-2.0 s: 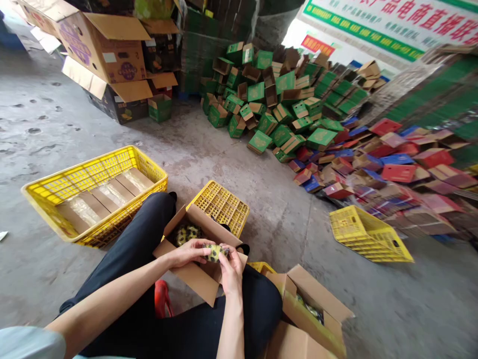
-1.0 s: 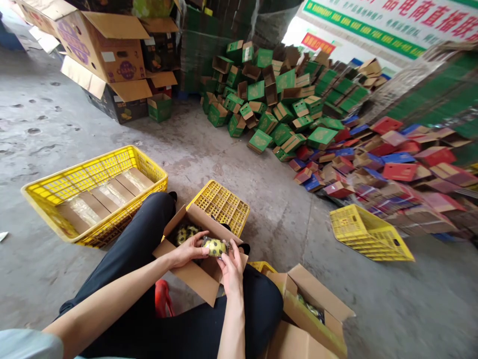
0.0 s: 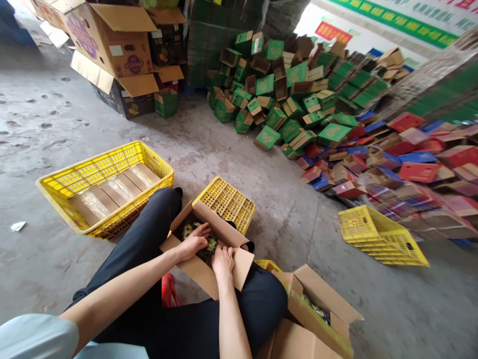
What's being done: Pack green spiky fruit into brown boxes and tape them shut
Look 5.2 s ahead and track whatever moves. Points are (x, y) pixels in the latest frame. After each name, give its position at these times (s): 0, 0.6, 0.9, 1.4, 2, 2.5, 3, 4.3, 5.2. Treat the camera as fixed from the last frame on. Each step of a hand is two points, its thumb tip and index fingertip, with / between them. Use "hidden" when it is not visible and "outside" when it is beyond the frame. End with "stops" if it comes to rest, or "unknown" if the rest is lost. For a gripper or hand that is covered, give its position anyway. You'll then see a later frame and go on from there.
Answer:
green spiky fruit in clear wrap: (211, 245) (215, 256) (217, 264) stops
left hand: (207, 243)/(209, 222) (209, 241)/(211, 224) (209, 240)/(212, 225) (217, 247)/(222, 239) (217, 247)/(222, 239) (215, 247)/(221, 238) (214, 237)/(219, 233) (213, 234)/(216, 230) (213, 248)/(215, 226)
right hand: (217, 253)/(215, 247) (214, 246)/(214, 245) (222, 246)/(219, 246) (226, 243)/(226, 238) (234, 245)/(231, 244) (233, 246)/(231, 243) (232, 247)/(234, 239) (232, 248)/(233, 249) (225, 248)/(233, 236)

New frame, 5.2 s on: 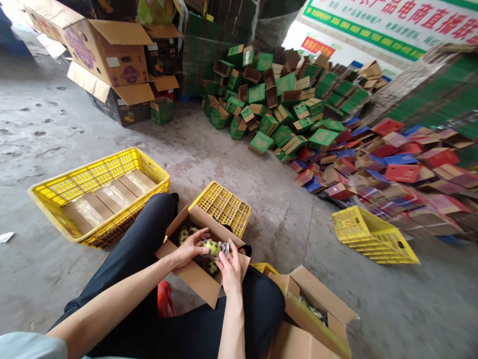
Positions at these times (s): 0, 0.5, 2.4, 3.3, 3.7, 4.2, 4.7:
left hand: (209, 251)/(210, 230) (211, 248)/(213, 241) (211, 245)/(214, 238) (211, 248)/(211, 231) (209, 242)/(211, 231) (209, 242)/(210, 238) (208, 240)/(204, 241)

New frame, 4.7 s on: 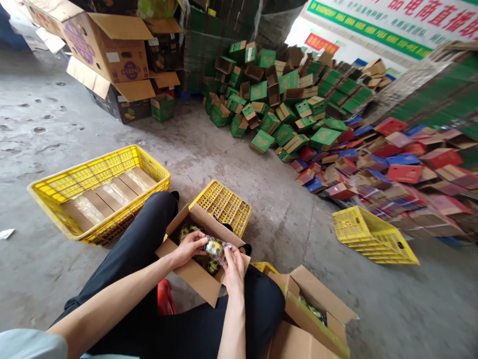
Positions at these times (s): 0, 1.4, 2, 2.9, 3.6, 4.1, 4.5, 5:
green spiky fruit in clear wrap: (214, 248) (215, 247) (226, 247) (214, 260) (213, 261) (216, 264) stops
green spiky fruit in clear wrap: hidden hidden hidden (198, 242) (210, 235) (212, 246) (215, 242) (215, 241)
left hand: (209, 239)/(204, 240) (209, 242)/(209, 239) (205, 235)/(205, 230) (198, 249)/(205, 239) (208, 238)/(208, 235) (210, 240)/(212, 238) (209, 236)/(202, 237) (210, 231)/(210, 230)
right hand: (226, 248)/(226, 245) (226, 248)/(226, 243) (238, 249)/(236, 245) (219, 256)/(209, 256) (217, 255)/(213, 247) (227, 243)/(222, 243) unknown

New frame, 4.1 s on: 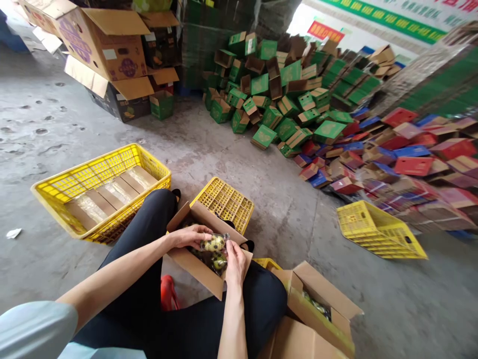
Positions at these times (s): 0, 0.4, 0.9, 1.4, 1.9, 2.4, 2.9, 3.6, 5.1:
left hand: (211, 238)/(214, 235) (210, 233)/(204, 235) (211, 229)/(211, 227) (211, 233)/(214, 230) (212, 230)/(206, 239) (211, 242)/(216, 233) (210, 226)/(211, 232) (211, 231)/(210, 239) (202, 259)/(208, 261)

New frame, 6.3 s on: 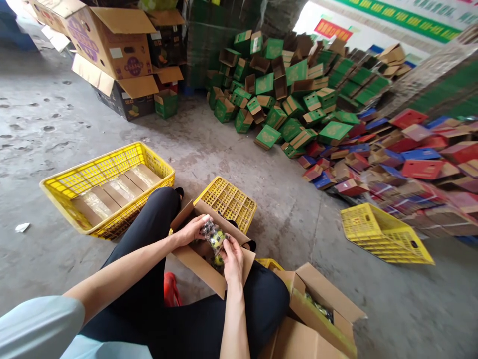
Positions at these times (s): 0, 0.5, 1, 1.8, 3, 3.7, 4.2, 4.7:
left hand: (212, 220)/(213, 222) (216, 231)/(213, 230) (212, 221)/(213, 224) (213, 231)/(216, 221) (208, 214)/(214, 232) (212, 237)/(218, 222) (214, 235)/(217, 229) (215, 244)/(220, 236)

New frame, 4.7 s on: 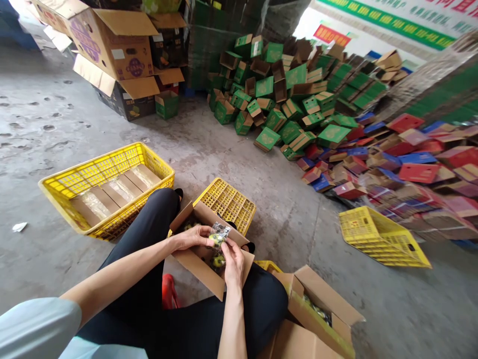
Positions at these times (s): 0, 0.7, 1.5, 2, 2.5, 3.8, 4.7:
green spiky fruit in clear wrap: (217, 237) (219, 244) (217, 239) (214, 240) (222, 248) (217, 246) (214, 232)
left hand: (214, 245)/(219, 238) (216, 250)/(219, 247) (212, 235)/(212, 228) (213, 234)/(217, 233) (209, 226)/(209, 228) (201, 237)/(205, 237) (209, 223)/(206, 222)

